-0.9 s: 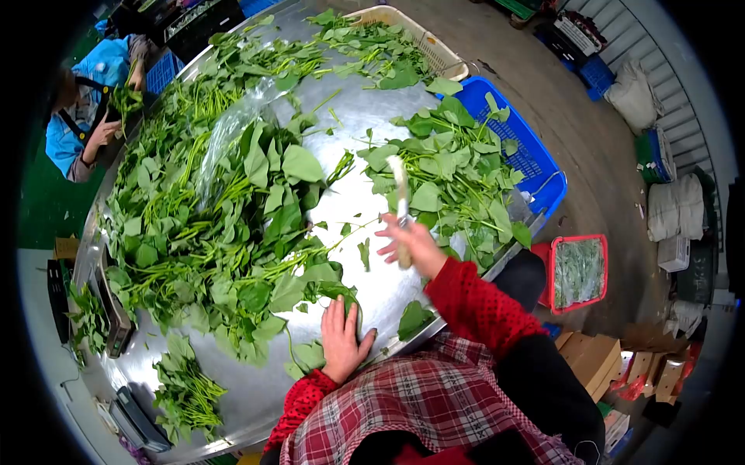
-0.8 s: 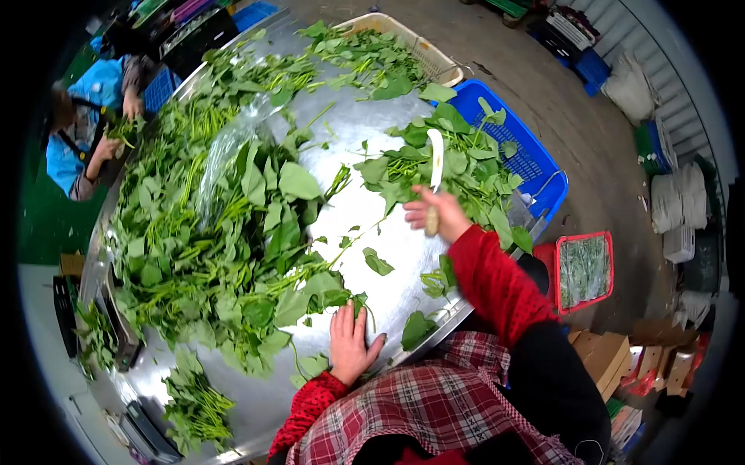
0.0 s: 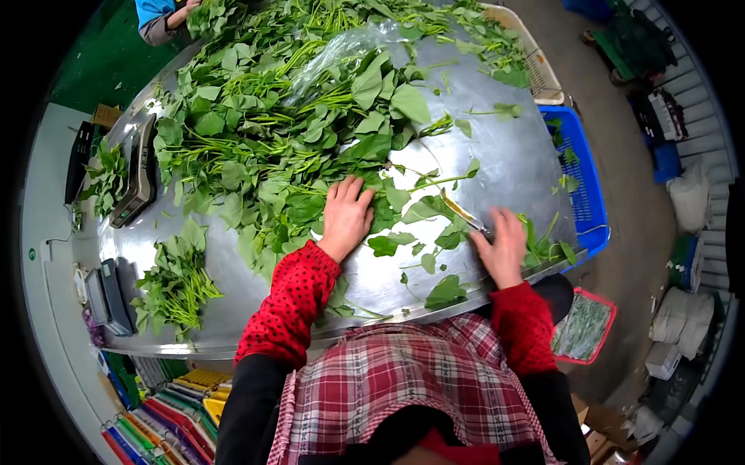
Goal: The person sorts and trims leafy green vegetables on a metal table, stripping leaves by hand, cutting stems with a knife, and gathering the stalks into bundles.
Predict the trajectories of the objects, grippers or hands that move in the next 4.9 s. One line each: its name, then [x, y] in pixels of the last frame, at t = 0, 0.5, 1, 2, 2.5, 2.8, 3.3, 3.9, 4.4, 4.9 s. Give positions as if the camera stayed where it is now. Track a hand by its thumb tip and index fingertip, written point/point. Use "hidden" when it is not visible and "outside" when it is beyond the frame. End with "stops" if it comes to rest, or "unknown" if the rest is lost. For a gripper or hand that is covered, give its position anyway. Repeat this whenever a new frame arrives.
bunch of leafy green stalks: [326, 203] [310, 223] [314, 239] [331, 230] [320, 235] [322, 234] [305, 258] [246, 280] [274, 262] [256, 264]
small cluster of leafy stems: hidden hidden hidden hidden hidden hidden [354, 204] [327, 195] [336, 223] [336, 223]
left hand: [368, 210]/[371, 190] [355, 280]/[356, 266] [333, 258]/[348, 266] [337, 268]/[342, 259] [336, 266]/[340, 255] [355, 280]/[342, 255] [327, 260]/[341, 253] [258, 275]/[268, 270] [280, 265]/[296, 260] [276, 268]/[285, 262]
right hand: [479, 231]/[495, 210] [401, 218]/[403, 207] [350, 274]/[351, 268] [378, 258]/[370, 265] [355, 261]/[354, 262] [348, 268]/[350, 259] [364, 306]/[362, 301] [334, 219]/[330, 213] [333, 282]/[332, 274] [317, 263]/[327, 262]

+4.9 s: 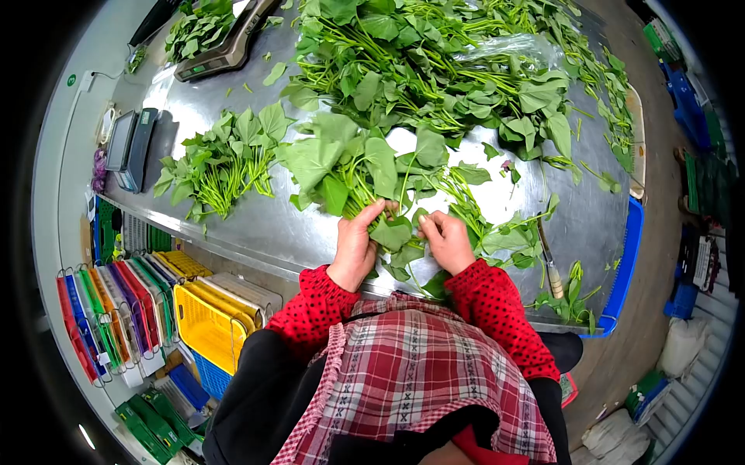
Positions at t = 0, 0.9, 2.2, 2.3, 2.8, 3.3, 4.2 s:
bunch of leafy green stalks: [352, 186] [363, 201] [358, 201] [325, 183] [298, 168] [369, 187] [381, 180]
small cluster of leafy stems: [454, 193] [443, 177] hidden hidden hidden hidden hidden
left hand: [378, 202]/[387, 201] [389, 212]/[387, 212] [370, 211]/[376, 211] [346, 194]/[353, 193] [348, 198]/[337, 181] [404, 225]/[398, 200] [406, 223]/[396, 202]
right hand: [416, 219]/[422, 222] [471, 207]/[483, 207] [428, 236]/[421, 247] [422, 249]/[418, 253] [418, 248]/[422, 237] [407, 212]/[411, 207] [417, 313]/[420, 309]

